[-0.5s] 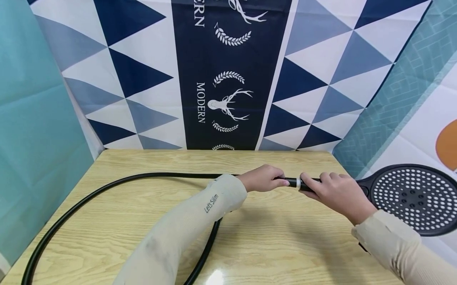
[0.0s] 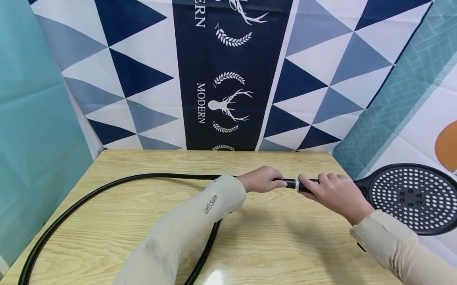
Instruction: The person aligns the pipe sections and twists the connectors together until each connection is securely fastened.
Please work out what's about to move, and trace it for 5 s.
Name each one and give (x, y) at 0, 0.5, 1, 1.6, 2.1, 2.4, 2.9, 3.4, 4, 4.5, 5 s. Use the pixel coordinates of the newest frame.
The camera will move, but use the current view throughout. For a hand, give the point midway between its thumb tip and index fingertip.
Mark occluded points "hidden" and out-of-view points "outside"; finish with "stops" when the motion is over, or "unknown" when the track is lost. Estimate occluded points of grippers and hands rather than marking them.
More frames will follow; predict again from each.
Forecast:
black handheld shower head: (398, 196) (396, 197) (398, 195) (402, 198) (404, 198) (404, 198) (402, 197) (403, 195) (407, 194) stops
left hand: (291, 187) (293, 186) (293, 186) (294, 187) (295, 187) (297, 187) (295, 183) (293, 184) (296, 181) (299, 181) (301, 181)
right hand: (312, 185) (311, 185) (313, 185) (315, 187) (315, 186) (315, 185) (314, 184) (315, 182) (318, 180) stops

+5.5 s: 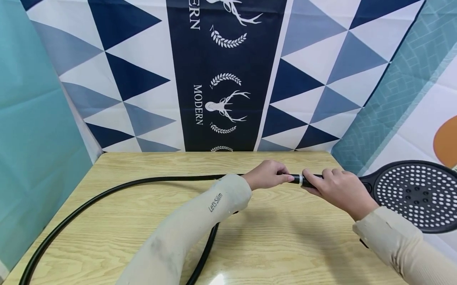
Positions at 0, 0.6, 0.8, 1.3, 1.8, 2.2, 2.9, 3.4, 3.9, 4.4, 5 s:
black handheld shower head: (404, 193) (404, 193) (407, 194) (406, 193) (403, 192) (403, 192) (402, 194) (394, 186) (389, 185) (389, 188) (391, 189)
left hand: (298, 180) (295, 182) (298, 180) (300, 180) (293, 181) (294, 181) (294, 179) (288, 178) (286, 177) (286, 177) (289, 172)
right hand: (316, 180) (316, 180) (317, 179) (318, 178) (315, 179) (314, 179) (312, 178) (308, 176) (304, 175) (305, 175) (308, 173)

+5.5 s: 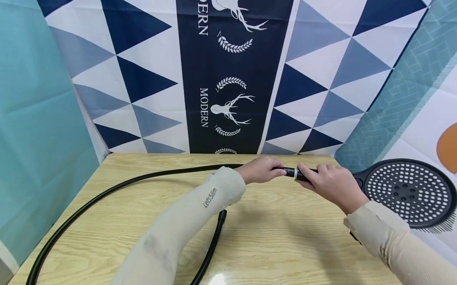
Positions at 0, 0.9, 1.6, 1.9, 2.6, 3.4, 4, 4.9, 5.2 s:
black handheld shower head: (392, 190) (394, 194) (397, 195) (395, 197) (397, 196) stops

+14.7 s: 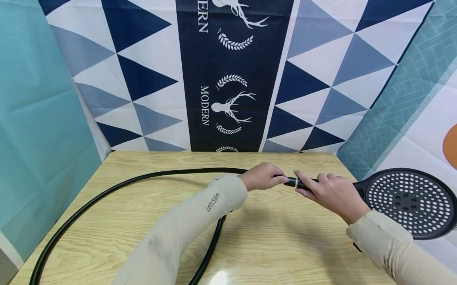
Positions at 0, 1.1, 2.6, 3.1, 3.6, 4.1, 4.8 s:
black handheld shower head: (393, 199) (393, 203) (393, 200) (395, 197) (394, 197) (390, 198) (384, 199)

